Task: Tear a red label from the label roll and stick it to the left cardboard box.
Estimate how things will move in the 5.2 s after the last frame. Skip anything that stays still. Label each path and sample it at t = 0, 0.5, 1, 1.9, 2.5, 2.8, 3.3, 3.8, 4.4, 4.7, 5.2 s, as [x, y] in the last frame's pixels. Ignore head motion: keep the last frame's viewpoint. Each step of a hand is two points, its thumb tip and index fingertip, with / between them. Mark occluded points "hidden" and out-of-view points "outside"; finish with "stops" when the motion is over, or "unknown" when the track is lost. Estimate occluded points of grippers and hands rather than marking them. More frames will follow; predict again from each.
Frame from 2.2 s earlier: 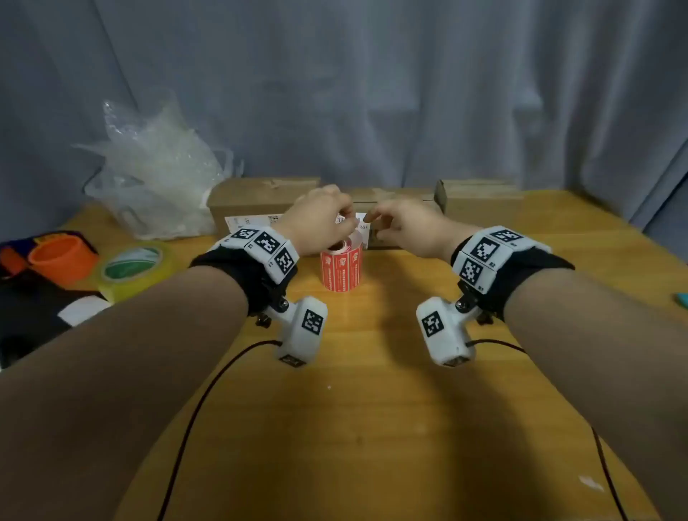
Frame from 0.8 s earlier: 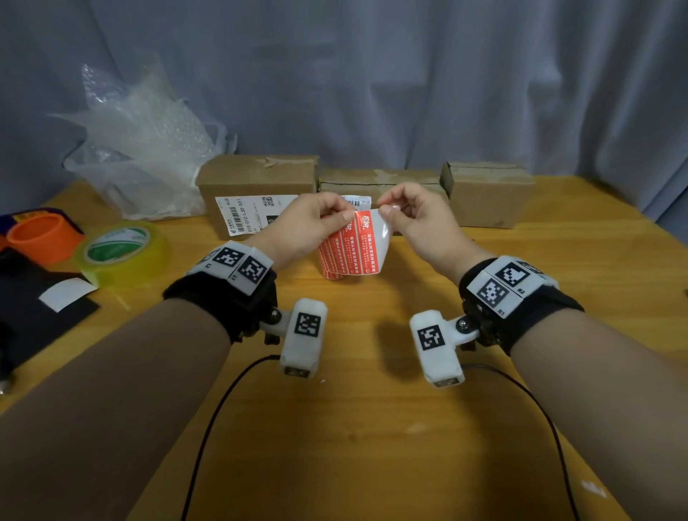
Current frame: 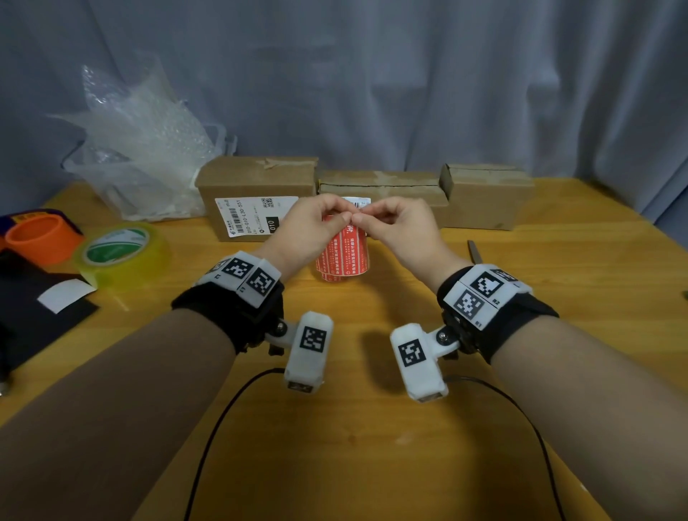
red label: hidden hidden hidden [384, 223] [402, 204] [361, 195] [330, 162] [286, 119] [253, 152] [254, 157] [250, 158]
left hand: [353, 214]/[363, 215] [361, 218]/[359, 210] [364, 208]/[358, 204] [342, 211]/[332, 210] [358, 194]/[359, 215] [362, 173]/[364, 195] [324, 171]/[322, 178] [278, 126]/[285, 133] [246, 165]/[254, 173] [244, 168]/[251, 162] [242, 168]/[255, 170]
right hand: [353, 216]/[355, 211] [355, 224]/[358, 227] [354, 215]/[355, 223] [401, 218]/[399, 223] [426, 187]/[423, 190] [378, 191]/[377, 192] [334, 159]/[338, 167] [286, 114]/[289, 121] [255, 143]/[260, 153] [253, 151]/[259, 155] [252, 162]/[257, 157]

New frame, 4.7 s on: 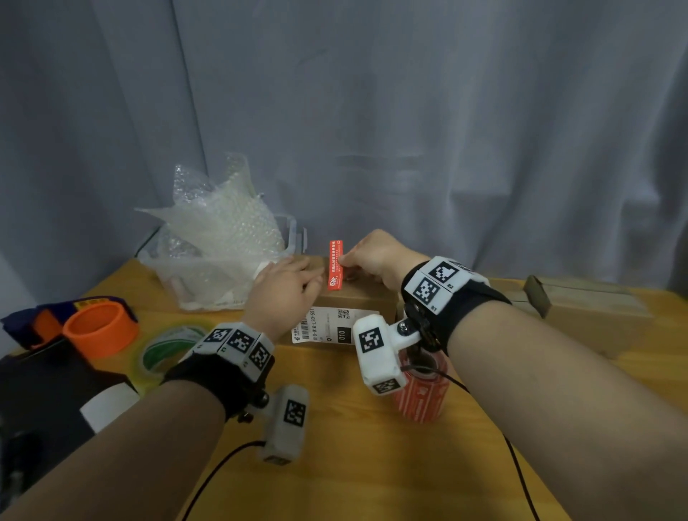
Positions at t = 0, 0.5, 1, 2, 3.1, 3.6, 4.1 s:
red label: [335, 265] [332, 268] [332, 269] [336, 274] [335, 274] [334, 281] [336, 280]
right hand: [335, 259]/[340, 263] [333, 272]/[341, 269] [323, 273]/[333, 275] [322, 285]/[333, 277] [328, 271]/[342, 268] [332, 260]/[348, 252] [342, 284]/[326, 274]

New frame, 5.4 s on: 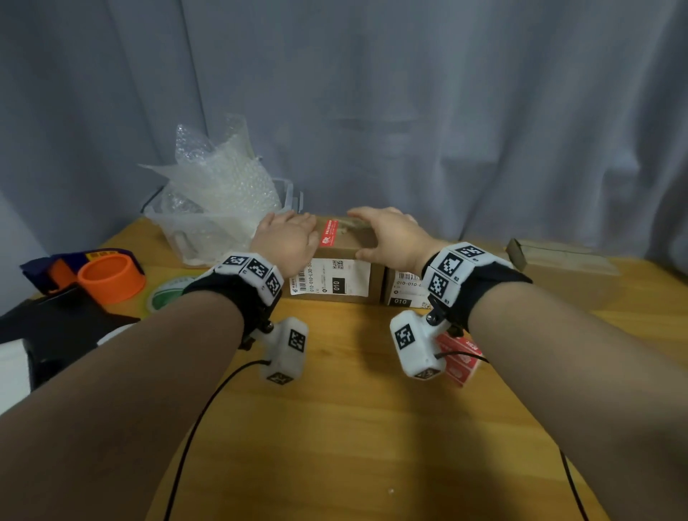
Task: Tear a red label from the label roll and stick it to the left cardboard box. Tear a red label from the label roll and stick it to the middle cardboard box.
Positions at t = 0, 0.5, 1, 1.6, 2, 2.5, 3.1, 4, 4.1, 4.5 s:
roll of red labels: [459, 359] [459, 359] [464, 364] [447, 345] [433, 333] [424, 332] [413, 336] [398, 331] [403, 331] [398, 322]
left hand: [315, 230]/[314, 213] [351, 213]/[359, 208] [455, 339]/[419, 313] [419, 322]/[426, 311] [411, 311]/[413, 287] [413, 278]/[407, 266] [404, 323]/[387, 297] [390, 324]/[357, 286] [393, 317]/[376, 277] [423, 285]/[418, 287]
right hand: [353, 253]/[347, 208] [392, 248]/[388, 240] [484, 340]/[486, 340] [454, 342]/[460, 307] [448, 317]/[448, 323] [461, 288]/[455, 298] [431, 323]/[439, 303] [416, 327]/[410, 295] [422, 319]/[414, 292] [434, 280]/[439, 254]

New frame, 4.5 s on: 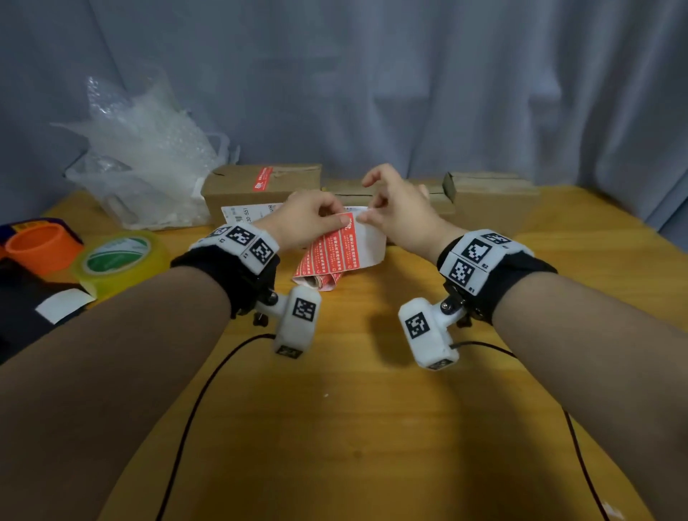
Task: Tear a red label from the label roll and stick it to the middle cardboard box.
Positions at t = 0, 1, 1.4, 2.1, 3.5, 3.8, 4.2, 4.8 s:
roll of red labels: [332, 255] [331, 268] [334, 269] [332, 262] [343, 253] stops
red label: hidden hidden hidden [370, 225] [396, 176] [385, 168] [392, 170] [377, 188]
left hand: [351, 215]/[348, 219] [349, 226]/[352, 230] [360, 228]/[360, 232] [335, 214]/[330, 227] [396, 189]/[390, 198] [387, 178]/[384, 185] [369, 188]/[370, 190] [379, 226]/[370, 189]
right hand: [360, 210]/[364, 185] [349, 225]/[352, 232] [360, 226]/[356, 230] [383, 219]/[384, 225] [405, 178]/[404, 189] [385, 169]/[385, 174] [393, 172]/[394, 176] [379, 189]/[382, 194]

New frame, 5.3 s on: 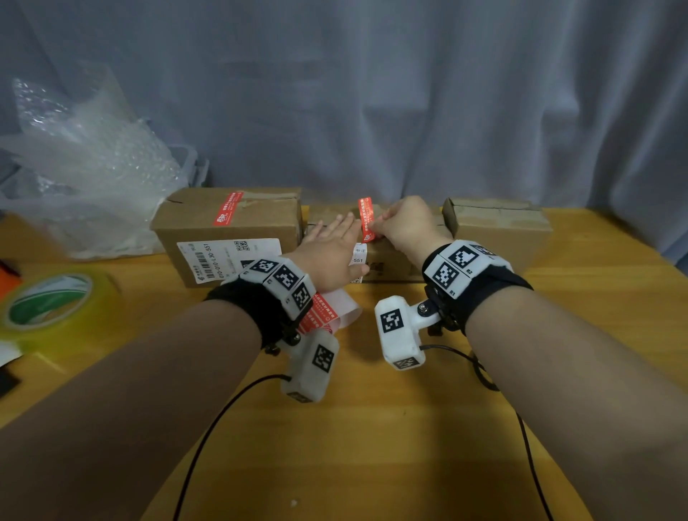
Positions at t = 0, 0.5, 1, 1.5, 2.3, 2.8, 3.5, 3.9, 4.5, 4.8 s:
red label: [367, 219] [366, 220] [366, 222] [370, 224] [370, 229] stops
left hand: [368, 263]/[359, 216] [375, 265]/[348, 196] [369, 276]/[369, 228] [373, 279]/[371, 227] [372, 275]/[369, 230] [374, 276]/[358, 221] [371, 282]/[361, 223] [369, 281]/[361, 224] [351, 257]/[349, 243] [350, 249]/[348, 247]
right hand: [367, 220]/[373, 229] [368, 221]/[373, 228] [370, 223]/[373, 228] [364, 225]/[371, 228] [369, 205]/[382, 209] [378, 249]/[363, 239] [361, 274]/[365, 208] [369, 260]/[361, 240] [360, 272]/[368, 214] [371, 258]/[362, 237]

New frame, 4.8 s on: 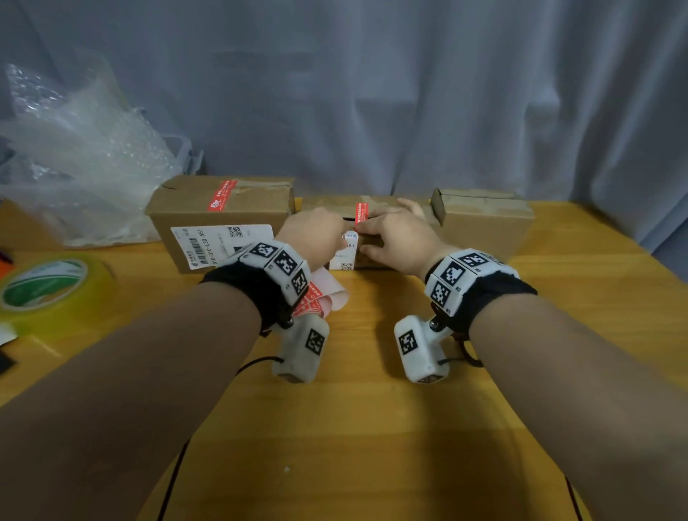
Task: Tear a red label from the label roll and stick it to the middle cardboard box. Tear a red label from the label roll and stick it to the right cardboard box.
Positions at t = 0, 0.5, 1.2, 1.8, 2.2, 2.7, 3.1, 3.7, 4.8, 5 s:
roll of red labels: [316, 298] [316, 298] [295, 314] [319, 290] [335, 281] [338, 287] [335, 296] [331, 284] [346, 296] [346, 296]
red label: hidden hidden hidden hidden hidden hidden hidden [360, 235] [398, 215] [441, 199]
left hand: [341, 235]/[340, 235] [341, 214]/[341, 208] [299, 288]/[283, 272] [312, 251]/[303, 259] [321, 238]/[321, 244] [336, 249]/[334, 254] [343, 246]/[347, 253] [336, 240]/[329, 260] [394, 225]/[394, 232] [435, 202]/[436, 211]
right hand: [361, 243]/[353, 225] [390, 230]/[380, 216] [323, 287]/[331, 305] [357, 285]/[361, 295] [375, 235]/[370, 256] [365, 234]/[370, 230] [337, 246]/[340, 244] [373, 228]/[369, 238] [399, 236]/[398, 230] [451, 206]/[449, 212]

